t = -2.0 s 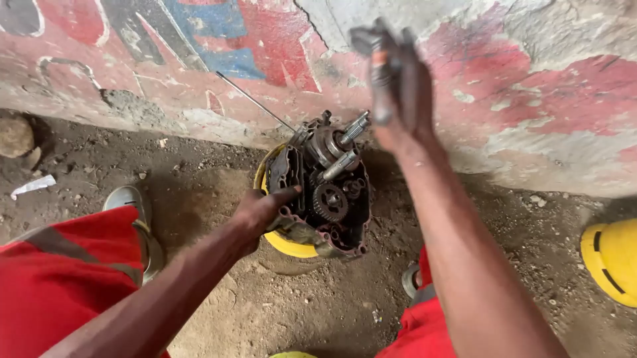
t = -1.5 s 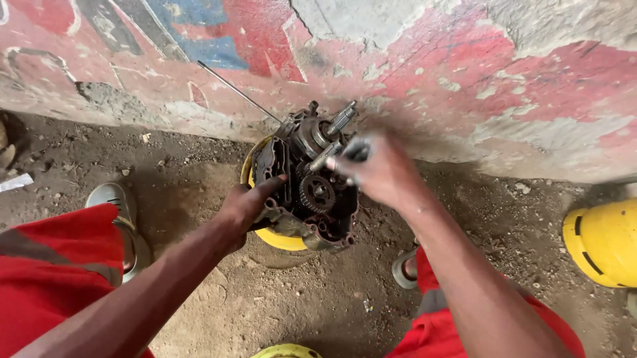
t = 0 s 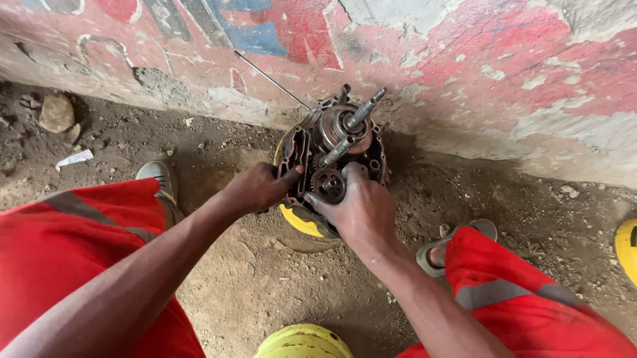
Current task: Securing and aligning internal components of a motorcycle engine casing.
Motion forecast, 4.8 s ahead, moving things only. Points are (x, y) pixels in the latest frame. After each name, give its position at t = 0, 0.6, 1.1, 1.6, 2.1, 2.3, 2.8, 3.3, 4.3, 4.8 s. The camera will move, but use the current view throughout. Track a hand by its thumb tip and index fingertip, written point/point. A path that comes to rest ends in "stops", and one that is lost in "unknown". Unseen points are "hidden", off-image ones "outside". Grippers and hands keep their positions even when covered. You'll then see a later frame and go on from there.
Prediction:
left hand: (302, 174)/(280, 198) (306, 182)/(281, 201) (316, 185)/(281, 175) (293, 162)/(278, 181) (298, 167)/(289, 186) (306, 164)/(294, 183) (316, 152)/(303, 171) (312, 148)/(297, 165) (323, 209)/(316, 185) (330, 208)/(315, 190)
right hand: (312, 192)/(344, 176) (365, 198)/(362, 182) (350, 193)/(350, 172) (384, 150)/(399, 150) (368, 158)/(365, 165) (373, 156)/(369, 162) (380, 160)/(375, 164) (386, 150)/(379, 159) (357, 183)/(357, 156) (355, 185)/(356, 162)

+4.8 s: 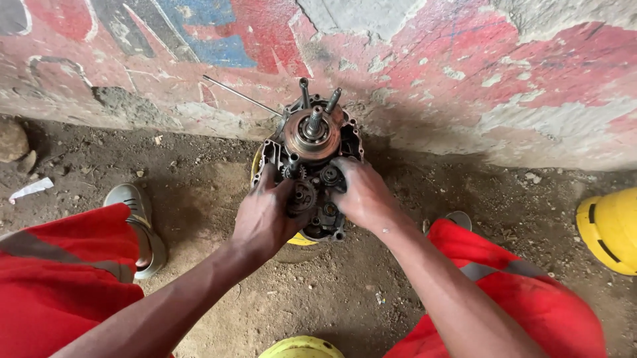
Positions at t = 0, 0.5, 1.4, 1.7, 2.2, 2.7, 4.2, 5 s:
left hand: (310, 217)/(293, 200) (306, 221)/(284, 195) (306, 218)/(277, 190) stops
right hand: (333, 192)/(332, 169) (340, 189)/(335, 183) (345, 187)/(336, 170) (347, 183)/(334, 169) (342, 184)/(333, 170) (340, 193)/(328, 170) (333, 192)/(340, 183) (333, 192)/(338, 180)

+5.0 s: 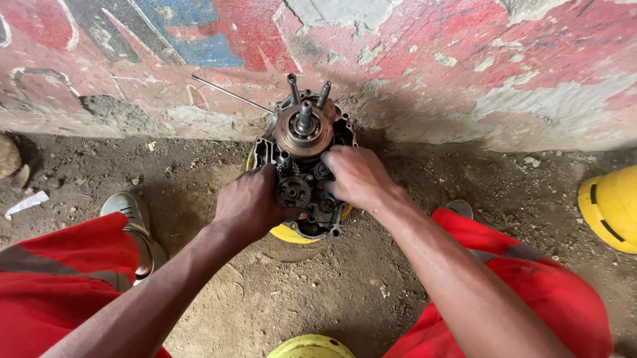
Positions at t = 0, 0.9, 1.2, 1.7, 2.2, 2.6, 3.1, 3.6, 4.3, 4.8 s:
left hand: (304, 214)/(274, 189) (305, 215)/(272, 189) (304, 213)/(274, 189) (304, 216)/(272, 191) (305, 216)/(272, 190) (302, 217)/(274, 191) (301, 216)/(274, 193) (293, 165)/(308, 151) (292, 170)/(299, 154) (302, 172)/(284, 157)
right hand: (330, 187)/(334, 175) (331, 186)/(335, 176) (332, 186)/(336, 173) (331, 185)/(332, 175) (325, 184)/(336, 180) (311, 166)/(330, 169) (311, 168)/(320, 162) (309, 169)/(318, 156) (311, 169)/(320, 156) (327, 158)/(328, 164)

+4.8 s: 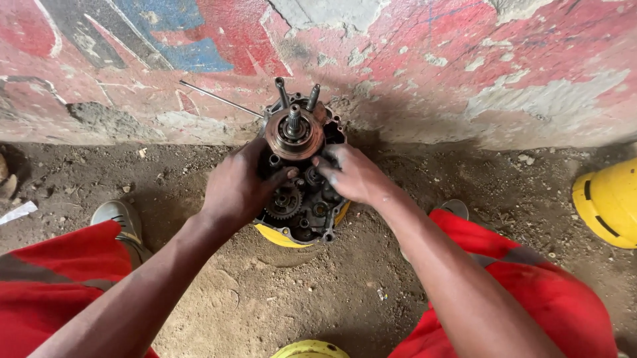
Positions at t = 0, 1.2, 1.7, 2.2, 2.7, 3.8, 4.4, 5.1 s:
motorcycle engine casing with gears and shafts: (296, 171) (296, 172) (295, 172) (296, 172) (295, 172) (295, 175) (297, 173) (309, 165)
left hand: (292, 176)/(274, 160) (294, 220)/(268, 170) (291, 222)/(268, 173) (277, 223)/(268, 167) (274, 171)/(293, 148) (278, 161)/(271, 144) (258, 179)/(260, 197) (286, 157)/(274, 182)
right hand: (318, 161)/(319, 167) (324, 189)/(321, 175) (317, 190)/(318, 177) (329, 189)/(324, 169) (315, 192)/(319, 178) (335, 147)/(344, 142) (339, 153)/(341, 171) (355, 156)/(352, 166)

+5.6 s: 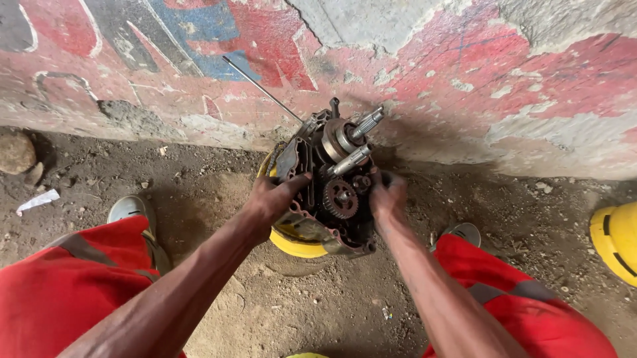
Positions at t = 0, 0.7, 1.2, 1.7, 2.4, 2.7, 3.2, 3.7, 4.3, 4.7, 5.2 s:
motorcycle engine casing with gears and shafts: (324, 186) (321, 183) (319, 181) (315, 182) (311, 184) (311, 184) (314, 179) stops
left hand: (317, 174)/(305, 190) (321, 169)/(293, 185) (268, 197)/(279, 200) (282, 207)/(289, 206) (284, 211)/(288, 220) (287, 212)/(291, 220) (292, 208)/(297, 214) (281, 211)/(294, 211) (282, 212)/(286, 218) stops
right hand: (374, 168)/(369, 177) (411, 144)/(379, 165) (376, 149)/(379, 180) (373, 141)/(378, 153) (368, 157)/(375, 171) (363, 167)/(369, 158) (374, 139)/(376, 168) (361, 175)/(369, 174) (355, 174)/(356, 169) (356, 174)/(356, 171) (369, 145)/(372, 162)

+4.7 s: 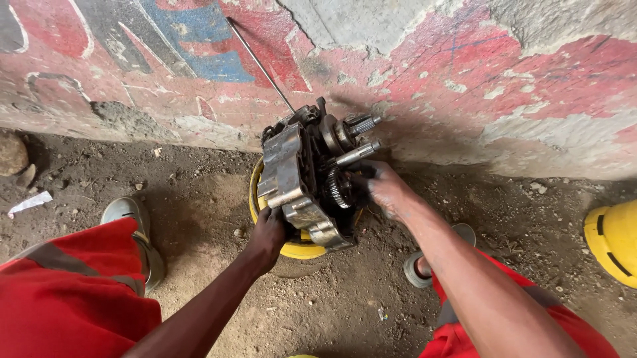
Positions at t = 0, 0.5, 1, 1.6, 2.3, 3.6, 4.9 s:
right hand: (347, 174)/(348, 171) (359, 144)/(363, 162) (364, 137)/(373, 169) (360, 140)/(367, 163) (360, 147)/(363, 158) (372, 153)/(369, 156) (364, 153)/(359, 158)

